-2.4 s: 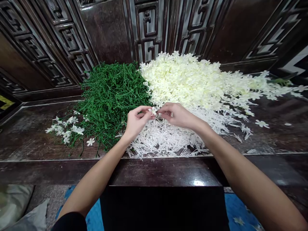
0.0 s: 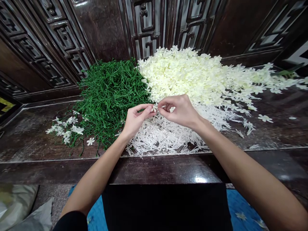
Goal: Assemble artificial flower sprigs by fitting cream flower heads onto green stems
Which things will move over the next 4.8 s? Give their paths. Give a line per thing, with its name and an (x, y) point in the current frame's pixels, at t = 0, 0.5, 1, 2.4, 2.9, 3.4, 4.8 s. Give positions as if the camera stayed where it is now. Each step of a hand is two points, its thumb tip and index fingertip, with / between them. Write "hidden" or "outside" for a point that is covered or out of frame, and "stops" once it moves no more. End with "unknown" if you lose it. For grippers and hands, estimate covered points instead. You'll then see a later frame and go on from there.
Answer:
cream flower head: (154, 108) (153, 110) (156, 110) (159, 102) (158, 107) stops
left hand: (153, 108)/(154, 107) (156, 112)/(154, 108) (156, 113)/(152, 107) (142, 101)/(138, 95) (146, 106)/(142, 93) (146, 109)/(155, 106) (152, 110)/(154, 110)
right hand: (159, 108)/(154, 112) (155, 109)/(151, 111) (149, 116)/(145, 106) (158, 105)/(160, 101) (156, 110)/(157, 107) (157, 108)/(158, 105) (153, 110)/(160, 105)

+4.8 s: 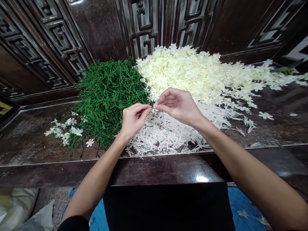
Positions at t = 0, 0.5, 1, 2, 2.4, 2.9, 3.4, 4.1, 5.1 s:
cream flower head: (155, 107) (155, 107) (153, 107) (152, 106) (153, 105) (146, 100) (140, 96) hidden (146, 100)
cream flower head: hidden hidden hidden hidden hidden hidden (153, 103) (152, 110) (152, 110)
left hand: (151, 109)/(153, 110) (150, 110)/(152, 111) (148, 112)/(151, 112) (149, 109)/(150, 111) (149, 108)/(150, 109) (142, 103)/(139, 99) (149, 107)/(152, 103) (154, 111)/(150, 105) (153, 111)/(153, 110)
right hand: (153, 109)/(159, 104) (156, 109)/(168, 105) (152, 111)/(167, 106) (154, 110)/(169, 111) (153, 103)/(165, 100) (150, 118)/(149, 118) (155, 107)/(151, 108) (152, 110)/(150, 110) (151, 112)/(152, 112)

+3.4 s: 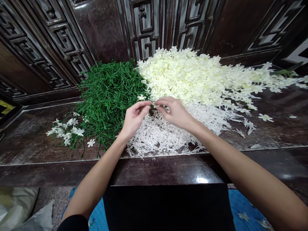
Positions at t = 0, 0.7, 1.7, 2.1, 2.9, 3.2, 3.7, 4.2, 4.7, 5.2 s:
cream flower head: (141, 98) hidden (147, 101) (143, 100) (149, 103) (149, 101) (147, 100) (147, 100) (147, 99) (145, 99)
cream flower head: (154, 105) (153, 111) stops
left hand: (150, 108)/(152, 105) (155, 112)/(151, 106) (154, 112)/(153, 111) (152, 108)/(151, 108) (154, 110)/(153, 109) (154, 110)/(153, 108) (153, 111)/(153, 106) (154, 111)/(153, 107) (153, 110)/(150, 108) (156, 112)/(152, 111)
right hand: (156, 108)/(151, 109) (153, 112)/(151, 111) (152, 113)/(153, 113) (154, 113)/(156, 112) (156, 112)/(152, 111) (156, 112)/(151, 112) (156, 111)/(151, 111) (156, 110)/(153, 109) (152, 110)/(156, 107) (152, 114)/(153, 111)

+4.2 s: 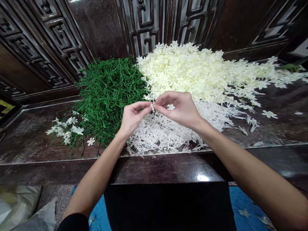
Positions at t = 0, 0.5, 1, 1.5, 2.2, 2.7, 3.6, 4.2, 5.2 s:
cream flower head: (147, 98) (146, 97) (144, 96) (139, 92) (144, 94) (148, 98) (146, 99) (148, 101) (144, 101)
cream flower head: (152, 107) (152, 106) (153, 107) (157, 106) (159, 104) (156, 106) (157, 103) (156, 106) (154, 107)
left hand: (153, 109)/(153, 105) (153, 108)/(150, 106) (156, 110)/(152, 108) (144, 99)/(141, 102) (151, 105)/(149, 105) (158, 115)/(151, 109) (152, 108)/(152, 108) (150, 108)/(150, 111) (147, 110)/(154, 111)
right hand: (155, 108)/(153, 107) (151, 107)/(156, 105) (151, 112)/(152, 109) (153, 110)/(152, 107) (154, 109)/(155, 107) (153, 112)/(153, 110) (152, 107)/(154, 108) (153, 109)/(153, 111) (158, 109)/(153, 117)

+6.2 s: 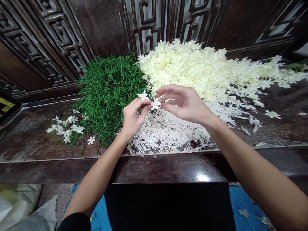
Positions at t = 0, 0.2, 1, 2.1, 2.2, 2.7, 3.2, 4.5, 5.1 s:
cream flower head: (143, 96) (144, 96) (49, 124) hidden hidden hidden hidden hidden hidden
green branched stem: (150, 103) (150, 103) (54, 128) hidden hidden hidden hidden hidden hidden
green branched stem: hidden hidden hidden hidden hidden hidden (144, 112) (143, 127) (143, 124)
left hand: (150, 105)/(152, 105) (151, 106)/(153, 107) (63, 122)/(60, 125) (134, 118)/(138, 114) (137, 113)/(142, 107) (137, 102)/(136, 102) (139, 110)/(142, 108) (154, 115)/(152, 111) (147, 109)/(146, 108)
right hand: (159, 106)/(154, 95) (155, 116)/(150, 95) (159, 103)/(158, 100) (161, 109)/(158, 112) (162, 109)/(159, 112) (174, 99)/(170, 101) (161, 105)/(163, 110) (162, 115)/(158, 115) (159, 108)/(157, 109)

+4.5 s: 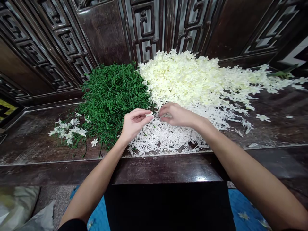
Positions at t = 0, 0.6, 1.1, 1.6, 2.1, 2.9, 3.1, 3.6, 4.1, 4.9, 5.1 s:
left hand: (154, 118)/(152, 114) (147, 112)/(146, 111) (150, 114)/(149, 112) (150, 113)/(148, 113) (151, 115)/(153, 114) (147, 112)/(145, 109) (149, 113)/(146, 110) (152, 116)/(149, 112) (150, 114)/(148, 113) stops
right hand: (161, 118)/(158, 118) (159, 111)/(157, 113) (153, 116)/(150, 117) (156, 111)/(153, 111) (154, 116)/(153, 116) (154, 110)/(150, 112) (153, 112)/(148, 114) (151, 114)/(148, 116) (149, 118)/(147, 104) (152, 116)/(149, 115) (152, 115)/(148, 119)

